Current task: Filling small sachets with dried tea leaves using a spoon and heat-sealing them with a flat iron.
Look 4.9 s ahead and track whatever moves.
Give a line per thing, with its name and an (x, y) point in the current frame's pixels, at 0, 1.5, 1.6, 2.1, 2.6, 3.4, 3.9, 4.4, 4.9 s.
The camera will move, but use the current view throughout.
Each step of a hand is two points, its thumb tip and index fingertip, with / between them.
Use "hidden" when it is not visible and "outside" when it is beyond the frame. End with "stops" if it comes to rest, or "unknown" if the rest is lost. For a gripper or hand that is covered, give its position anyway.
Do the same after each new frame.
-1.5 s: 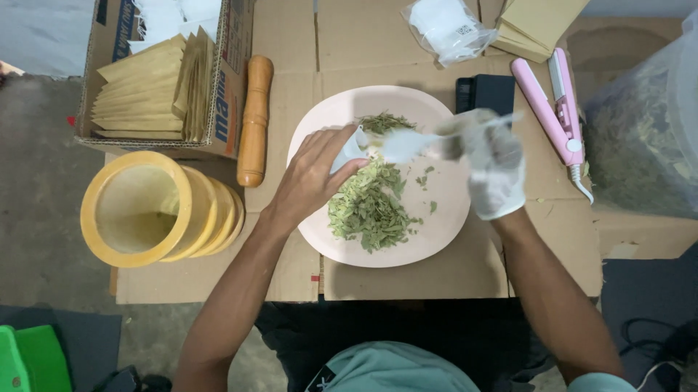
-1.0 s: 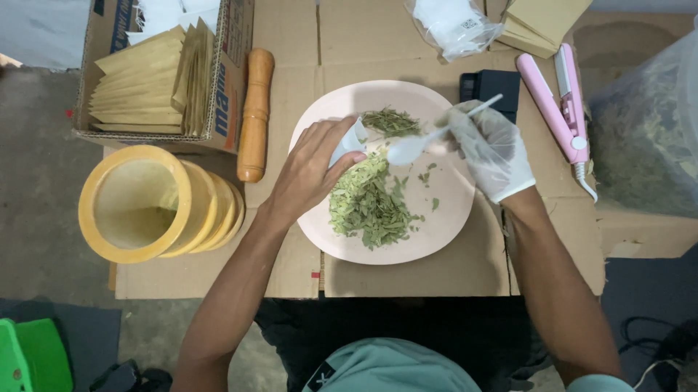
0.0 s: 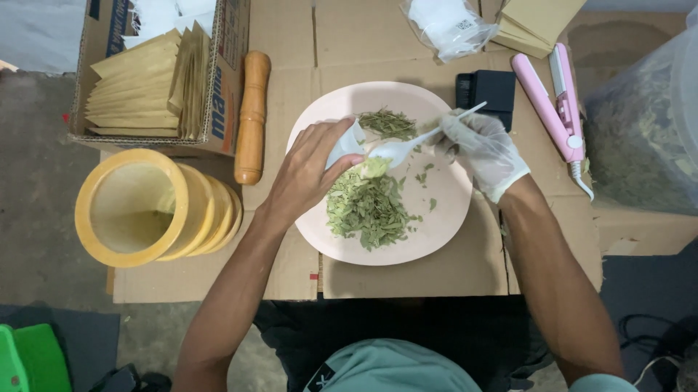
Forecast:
white plastic spoon: (420, 139) (406, 158) (410, 152) (419, 134) (416, 144) (433, 140) (392, 181) (382, 182) (374, 188)
left hand: (362, 160)/(356, 120) (363, 160)/(357, 121) (362, 159)/(357, 121) (371, 164)/(369, 126) (370, 168)/(365, 126) (363, 160)/(358, 123) stops
right hand: (436, 116)/(427, 123) (413, 137)/(410, 151) (424, 129)/(417, 140) (435, 121)/(427, 119) (424, 140)/(418, 137) (456, 118)/(445, 127) (399, 161)/(397, 148) (392, 173)/(386, 163) (383, 164)/(381, 157)

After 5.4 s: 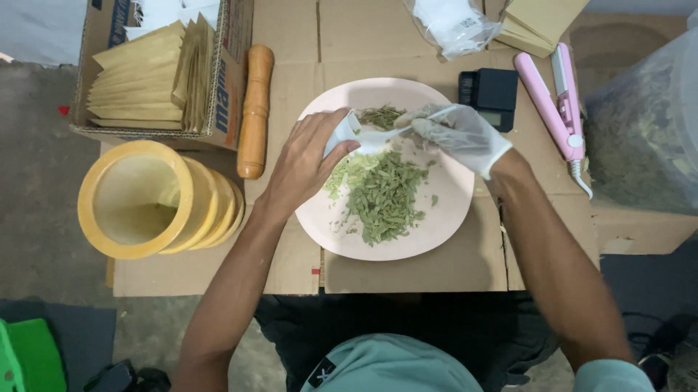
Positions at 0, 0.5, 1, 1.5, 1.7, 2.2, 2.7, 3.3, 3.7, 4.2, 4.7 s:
white plastic spoon: (399, 131) (402, 157) (440, 120) (457, 114) (451, 121) (449, 121) (428, 124) (415, 151) (403, 166) (442, 117) (414, 143)
small white tea sachet: (344, 133) (348, 136) (350, 140) (346, 138) (355, 147) (358, 148) (350, 141) (348, 138) (347, 139) (352, 143) (367, 151)
left hand: (356, 146)/(351, 112) (362, 149)/(357, 113) (366, 152)/(363, 118) (359, 151)/(357, 113) (371, 162)/(367, 126) (375, 164)/(371, 127) (366, 155)/(362, 120) (364, 150)/(360, 118) (363, 151)/(360, 119) (368, 155)/(367, 121) (376, 167)/(371, 130)
right hand: (399, 130)/(394, 138) (405, 133)/(403, 140) (462, 94)/(450, 103) (492, 84)/(469, 98) (477, 91)/(459, 101) (479, 94)/(460, 101) (434, 114)/(427, 114) (424, 149)/(421, 145) (411, 148)/(407, 148) (469, 92)/(452, 96) (405, 147)/(401, 142)

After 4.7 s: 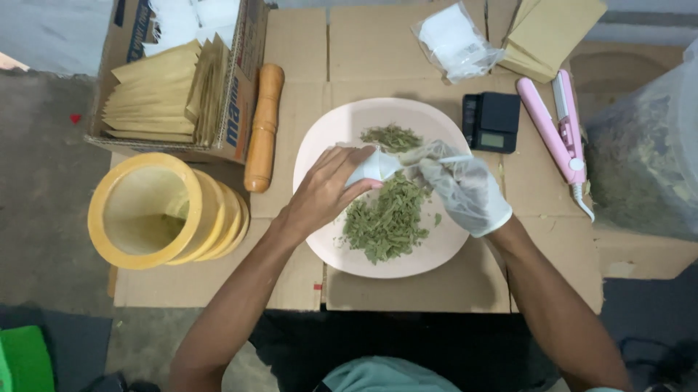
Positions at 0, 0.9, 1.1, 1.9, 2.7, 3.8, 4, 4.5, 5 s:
white plastic spoon: (419, 162) (422, 171) (421, 170) (438, 162) (411, 171) (433, 155) (441, 150) (427, 161) (453, 146)
small white tea sachet: (373, 169) (374, 172) (374, 173) (372, 170) (364, 163) (355, 159) (358, 159) (357, 165) (354, 160)
left hand: (381, 185)/(378, 149) (384, 191)/(381, 153) (386, 190)/(384, 153) (380, 183)/(383, 148) (374, 176)/(372, 149) (366, 167)/(367, 142) (365, 167)/(368, 143) (371, 171)/(373, 148) (367, 163)/(365, 140)
right hand: (410, 166)/(406, 161) (401, 172)/(398, 161) (399, 172)/(394, 163) (432, 172)/(428, 160) (435, 165)/(432, 153) (443, 153)/(435, 151) (456, 148)/(449, 143) (434, 157)/(424, 156) (468, 130)/(460, 129)

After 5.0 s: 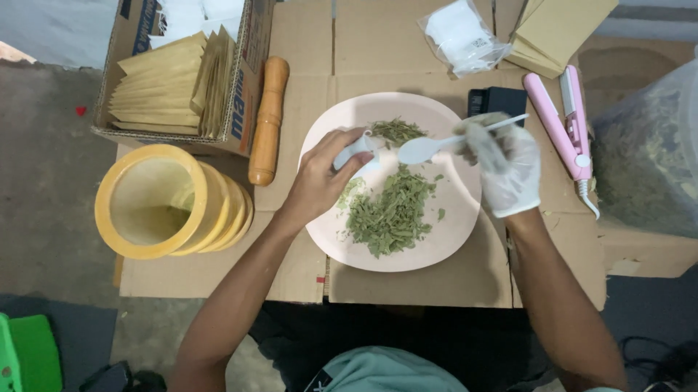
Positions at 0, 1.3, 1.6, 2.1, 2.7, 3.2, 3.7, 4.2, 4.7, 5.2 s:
white plastic spoon: (456, 139) hidden hidden hidden hidden hidden (432, 185) stops
small white tea sachet: (357, 154) (396, 143) (394, 142) (391, 151) (382, 172) (395, 149) (376, 147) (370, 142) (378, 150) (375, 145)
black digital pocket scale: (506, 105) (506, 105) (506, 105) (506, 105) (506, 105) (506, 105) (506, 105) (506, 105) (506, 105) (492, 101)
left hand: (369, 157)/(367, 133) (383, 148)/(380, 138) (380, 152)/(372, 133) (384, 162)/(375, 146) (378, 155)/(377, 146) (385, 164)/(380, 143) (373, 149)/(364, 126) (365, 142)/(363, 128) (374, 150)/(371, 138) (369, 145)/(367, 134)
right hand: (471, 123)/(463, 123) (379, 160)/(387, 147) (379, 168)/(388, 150) (377, 176)/(386, 150) (372, 175)/(373, 161) (373, 177)/(379, 152) (504, 119)/(509, 107) (516, 129)/(522, 116) (515, 130)/(520, 117) (462, 111)/(513, 79)

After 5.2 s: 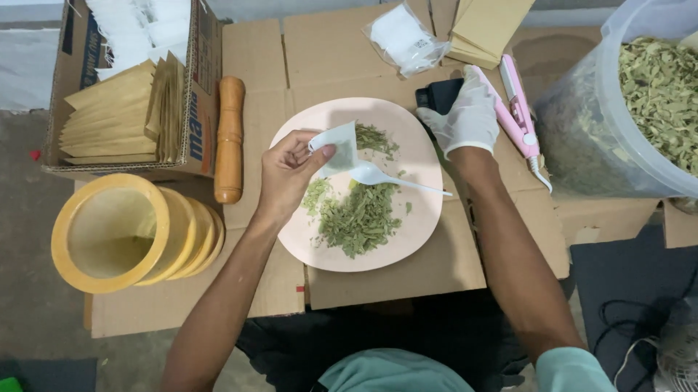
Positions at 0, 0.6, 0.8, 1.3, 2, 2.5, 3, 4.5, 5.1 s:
small white tea sachet: (337, 149) (343, 152) (350, 151) (345, 151) (349, 152) (355, 156) (446, 92) (447, 100) (242, 44)
left hand: (331, 150)/(329, 140) (332, 154)/(330, 150) (340, 157)/(336, 151) (346, 154)/(343, 145) (338, 164)/(335, 158) (350, 176)/(348, 165) (387, 127)/(388, 106) (430, 102)/(435, 91) (240, 26)/(231, 37)
right hand: (419, 109)/(461, 74) (361, 140)/(364, 124) (356, 169)/(355, 154) (342, 171)/(344, 151) (368, 154)/(365, 142) (380, 142)/(372, 128) (463, 74)/(467, 67) (470, 84)/(472, 71) (255, 28)/(238, 19)

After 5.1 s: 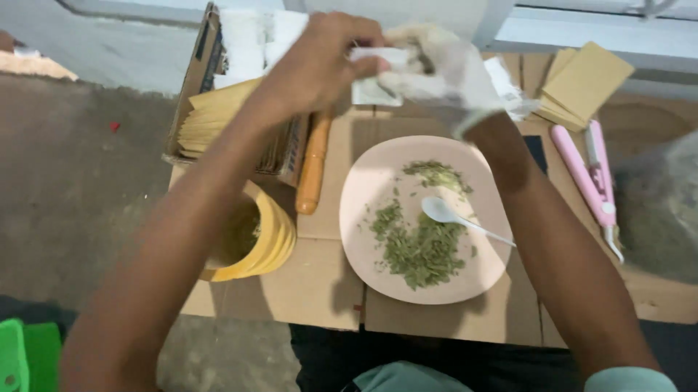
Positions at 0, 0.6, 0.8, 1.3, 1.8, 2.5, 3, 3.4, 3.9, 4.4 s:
small white tea sachet: (377, 76) (294, 39) (293, 38) (303, 42) (296, 50) (296, 63) (293, 62) (291, 57) hidden hidden
left hand: (389, 64)/(377, 72) (271, 61)/(267, 75) (265, 52)/(270, 50) (266, 49)/(292, 49) (276, 52)/(278, 47) (289, 94)/(293, 92) (278, 85)/(280, 94) (235, 83)/(249, 59) (244, 74)/(248, 70) (245, 63)/(241, 45)
right hand: (389, 61)/(374, 50) (299, 46)/(301, 32) (297, 42)/(298, 24) (312, 81)/(317, 59) (324, 78)/(312, 67) (324, 67)/(310, 55) (304, 77)/(304, 31) (325, 53)/(309, 38) (324, 51)/(283, 21) (292, 51)/(293, 6)

